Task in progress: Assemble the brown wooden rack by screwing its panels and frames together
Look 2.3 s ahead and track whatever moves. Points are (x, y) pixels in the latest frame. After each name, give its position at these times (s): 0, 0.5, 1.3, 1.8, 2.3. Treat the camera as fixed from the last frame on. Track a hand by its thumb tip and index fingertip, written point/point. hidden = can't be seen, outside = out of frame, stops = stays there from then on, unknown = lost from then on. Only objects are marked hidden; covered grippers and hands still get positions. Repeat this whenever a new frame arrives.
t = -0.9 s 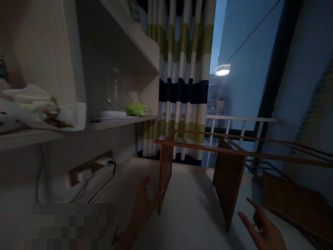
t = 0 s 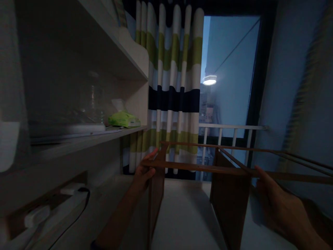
partly assembled brown wooden rack: (229, 171) (223, 172) (217, 170) (201, 170) (189, 171)
left hand: (154, 169)/(154, 154) (153, 166)/(151, 162) (143, 163)/(140, 161) (116, 165)/(115, 163) (99, 165)/(98, 163)
right hand: (259, 186)/(258, 168) (241, 186)/(244, 167) (231, 179)/(234, 167) (209, 175)/(212, 165) (192, 176)/(195, 165)

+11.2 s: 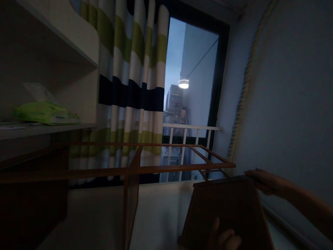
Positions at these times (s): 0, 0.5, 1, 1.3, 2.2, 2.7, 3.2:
brown wooden shelf panel: hidden (234, 215) (225, 210) (221, 202) (220, 211) (216, 201) (212, 196)

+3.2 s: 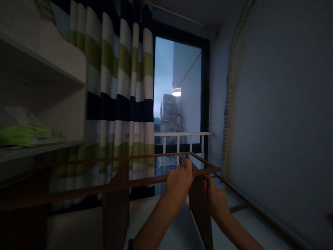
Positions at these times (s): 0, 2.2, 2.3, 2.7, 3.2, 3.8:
partly assembled brown wooden rack: (116, 186) (113, 192) (113, 192) (114, 189) (118, 187) (127, 210)
brown wooden shelf panel: (200, 207) hidden (195, 211) (195, 212) (195, 203) (196, 204)
left hand: (190, 171)/(189, 169) (191, 176)/(190, 174) (194, 175)/(191, 173) (198, 180)/(191, 169) (189, 157)/(188, 161) (181, 205)/(177, 194)

